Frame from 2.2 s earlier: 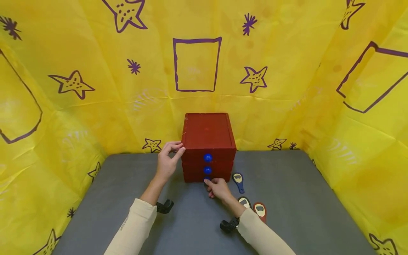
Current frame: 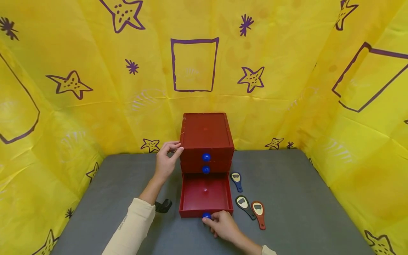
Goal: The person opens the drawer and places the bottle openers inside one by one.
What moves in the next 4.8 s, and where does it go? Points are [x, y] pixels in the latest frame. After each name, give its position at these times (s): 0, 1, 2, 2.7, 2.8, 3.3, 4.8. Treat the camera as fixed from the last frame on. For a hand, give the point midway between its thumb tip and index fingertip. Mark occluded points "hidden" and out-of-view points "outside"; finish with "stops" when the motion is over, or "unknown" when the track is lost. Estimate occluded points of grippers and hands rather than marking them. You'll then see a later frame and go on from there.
blue bottle opener: [237, 181] [237, 181] [237, 180] [238, 180] [240, 178] [244, 173] [204, 192]
right hand: [202, 227] [229, 184] [240, 189] [240, 188] [241, 186] [245, 180] [207, 200]

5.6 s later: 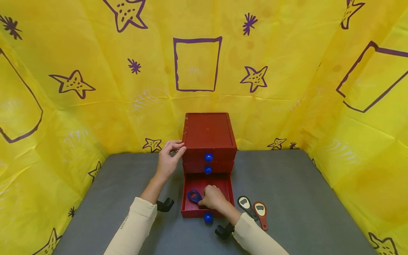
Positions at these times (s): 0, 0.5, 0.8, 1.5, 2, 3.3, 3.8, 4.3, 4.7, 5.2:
red bottle opener: [261, 214] [261, 214] [261, 214] [261, 214] [261, 213] [260, 204] [259, 202] [255, 196] [247, 191] [231, 187]
right hand: [198, 206] [200, 200] [212, 197] [252, 208] [263, 226] [263, 214] [262, 211] [257, 205] [249, 200] [233, 196]

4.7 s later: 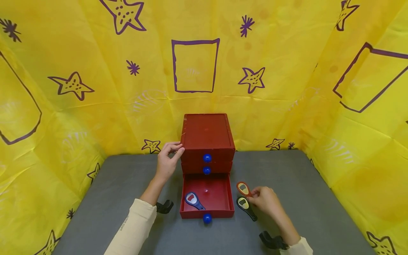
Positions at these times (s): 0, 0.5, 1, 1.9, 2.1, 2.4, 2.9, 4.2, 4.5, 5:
red bottle opener: [245, 191] [229, 187] [217, 187] [206, 191] [204, 193] stops
right hand: [248, 200] [232, 197] [220, 196] [207, 198] [206, 200] [204, 200] [223, 193] [247, 213] stops

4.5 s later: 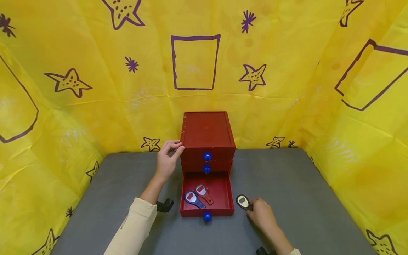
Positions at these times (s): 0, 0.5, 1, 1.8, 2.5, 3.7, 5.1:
black bottle opener: [245, 204] [245, 204] [246, 204] [244, 197] [232, 189] [215, 185] [212, 186]
right hand: [248, 213] [249, 213] [249, 213] [246, 205] [235, 197] [217, 191] [209, 193]

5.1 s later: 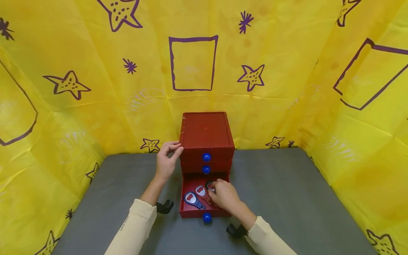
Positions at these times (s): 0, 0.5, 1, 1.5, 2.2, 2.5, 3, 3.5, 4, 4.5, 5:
red drawer with blue knob: [206, 198] [206, 198] [206, 198] [207, 197] [206, 197] [206, 193] [206, 189] [206, 184] [206, 178] stops
right hand: [208, 193] [206, 208] [207, 233] [203, 228] [202, 221] [202, 213] [202, 204] [203, 193] [203, 185] [203, 184] unknown

